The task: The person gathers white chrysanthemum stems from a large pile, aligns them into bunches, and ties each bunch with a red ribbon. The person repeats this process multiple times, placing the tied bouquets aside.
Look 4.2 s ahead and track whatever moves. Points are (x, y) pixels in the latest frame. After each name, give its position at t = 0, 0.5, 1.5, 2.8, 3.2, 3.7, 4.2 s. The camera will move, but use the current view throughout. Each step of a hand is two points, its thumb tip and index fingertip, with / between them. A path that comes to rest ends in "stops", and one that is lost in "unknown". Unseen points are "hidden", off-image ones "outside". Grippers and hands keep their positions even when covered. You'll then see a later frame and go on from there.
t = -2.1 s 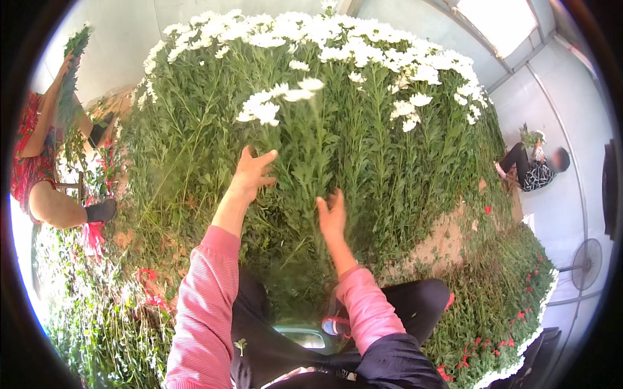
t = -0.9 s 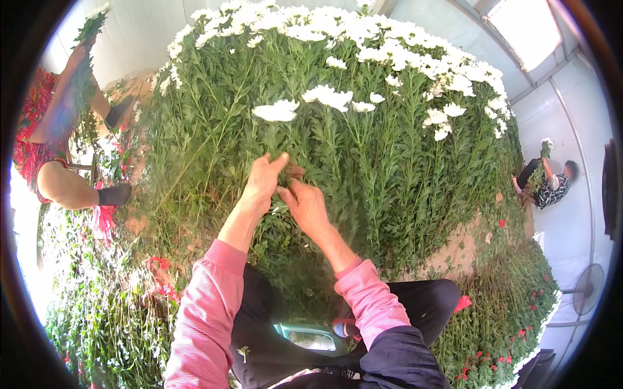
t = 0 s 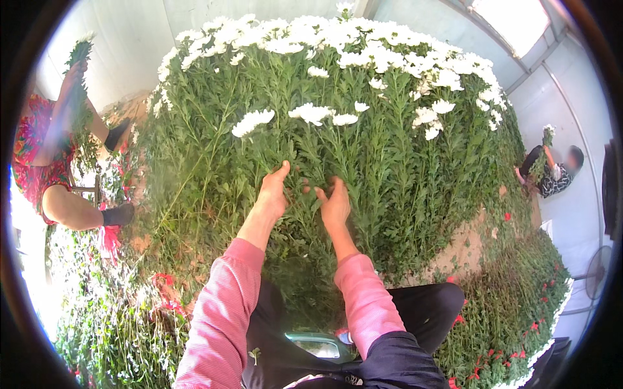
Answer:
bunch of white chrysanthemums: (292, 185) (300, 176) (280, 182) (176, 257) (288, 213) (281, 206) (251, 202)
left hand: (288, 161)/(297, 168) (301, 168)/(301, 168) (291, 175)/(293, 169) (123, 190)/(144, 197) (282, 198)/(295, 201) (282, 191)/(285, 192) (252, 188)/(254, 191)
right hand: (321, 189)/(328, 187) (327, 192)/(325, 188) (299, 199)/(302, 193) (350, 212)/(365, 200) (359, 209)/(360, 214) (330, 226)/(329, 223) (352, 206)/(358, 201)

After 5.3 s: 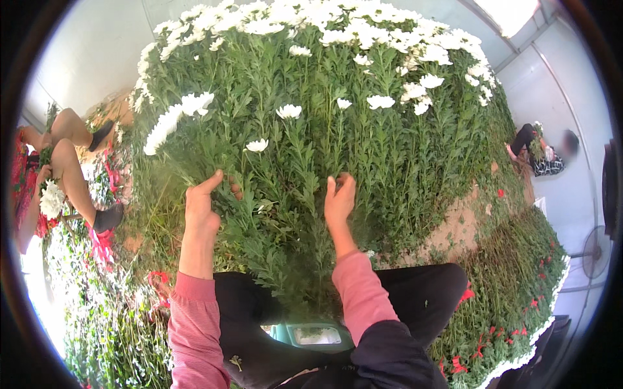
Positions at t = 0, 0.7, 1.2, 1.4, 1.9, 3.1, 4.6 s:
bunch of white chrysanthemums: (226, 190) (252, 168) (264, 167) (250, 174) (262, 176) (267, 170) (270, 176)
left hand: (220, 170)/(225, 172) (251, 154)/(257, 157) (259, 150)/(264, 154) (243, 153)/(251, 155) (254, 155)/(260, 159) (258, 151)/(264, 154) (273, 159)/(255, 156)
right hand: (330, 178)/(341, 176) (317, 184)/(317, 178) (286, 219)/(290, 209) (339, 180)/(348, 167) (325, 185)/(331, 182) (361, 145)/(357, 155) (420, 159)/(423, 159)

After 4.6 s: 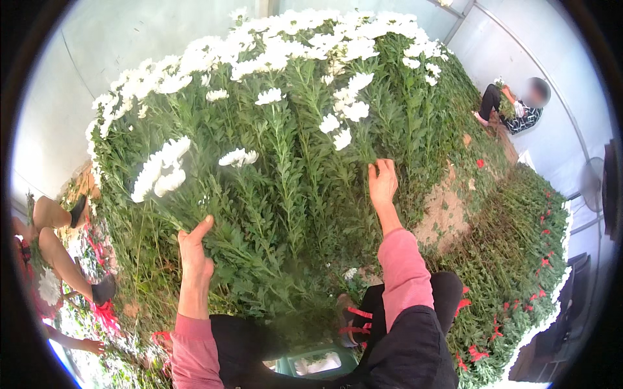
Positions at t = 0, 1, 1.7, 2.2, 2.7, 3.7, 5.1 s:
bunch of white chrysanthemums: (214, 233) (204, 229) (156, 287) (176, 275) (186, 266) (199, 239) (201, 251)
left hand: (209, 218)/(197, 217) (209, 216)/(203, 219) (136, 269)/(139, 261) (162, 257)/(161, 250) (174, 248)/(167, 246) (180, 230)/(198, 223) (200, 251)/(206, 239)
right hand: (373, 165)/(377, 164) (235, 247)/(227, 221) (287, 265)/(289, 257) (264, 236)/(271, 228) (250, 233)/(256, 225) (229, 268)/(239, 263) (255, 251)/(252, 233)

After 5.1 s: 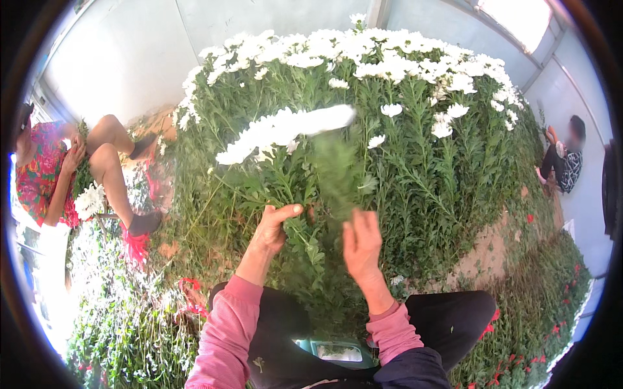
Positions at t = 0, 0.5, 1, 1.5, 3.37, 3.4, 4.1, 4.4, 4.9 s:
bunch of white chrysanthemums: (297, 209) (308, 211) (233, 27) (390, 336) (384, 327) (383, 327) (314, 294) (318, 295) (313, 294)
red ribbon: hidden hidden hidden hidden hidden hidden (421, 283) (441, 288) (450, 294)
left hand: (299, 208)/(303, 200) (309, 215)/(313, 206) (284, 153)/(282, 70) (351, 347)/(366, 313) (344, 366)/(347, 336) (340, 367)/(344, 339) (310, 326)/(309, 321) (315, 330)/(315, 321) (311, 328)/(303, 319)
right hand: (348, 222)/(352, 206) (325, 250)/(322, 220) (505, 263)/(499, 210) (470, 334)/(454, 289) (381, 344)/(377, 325) (381, 344)/(376, 325) (418, 288)/(416, 282) (441, 288)/(438, 291) (457, 289)/(450, 289)

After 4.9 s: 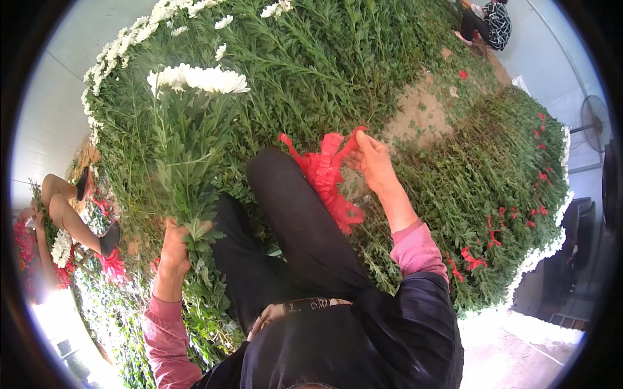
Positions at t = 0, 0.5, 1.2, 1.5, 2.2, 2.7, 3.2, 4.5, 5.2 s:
bunch of white chrysanthemums: (190, 190) (189, 188) (152, 185) (206, 182) (243, 205) (241, 204) (243, 206) (247, 202) (240, 206)
red ribbon: (350, 144) (357, 148) (198, 204) (212, 226) (230, 178) (232, 197) (227, 183) (226, 207) (219, 202)
left hand: (204, 224)/(196, 218) (204, 226)/(196, 219) (179, 237)/(183, 183) (206, 213)/(195, 181) (254, 198)/(250, 193) (245, 203)/(245, 197) (225, 174)/(241, 176) (218, 192)/(220, 182) (204, 184)/(207, 198)
right hand: (354, 135)/(348, 138) (371, 131)/(370, 133) (196, 195)/(191, 189) (228, 205)/(235, 201) (206, 114)/(200, 126) (221, 173)/(224, 171) (246, 154)/(232, 159) (232, 194)/(223, 186) (270, 225)/(273, 220)

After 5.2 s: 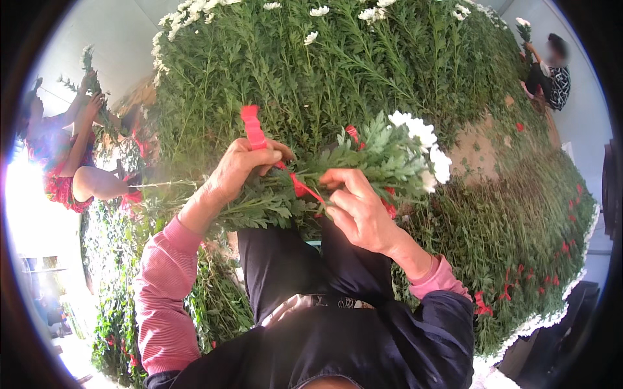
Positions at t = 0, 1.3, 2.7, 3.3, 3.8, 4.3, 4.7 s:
bunch of white chrysanthemums: (307, 185) (309, 182) (531, 216) hidden hidden hidden hidden
red ribbon: (287, 175) (299, 175) (525, 188) hidden hidden hidden hidden
white chrysanthemum stem: (306, 92) (306, 92) (306, 92) (306, 92) (306, 92) (285, 51) (270, 52)
left hand: (277, 153)/(275, 168) (296, 154)/(300, 143) (407, 148)/(482, 122) (325, 123)/(323, 95) (308, 98)/(303, 95) (297, 69)/(295, 73) (282, 68)/(274, 73)
right hand: (331, 211)/(335, 208) (315, 164)/(309, 149) (541, 218)/(546, 212) (490, 198)/(501, 187) (377, 88)/(383, 73) (317, 106)/(322, 100) (382, 65)/(386, 67)

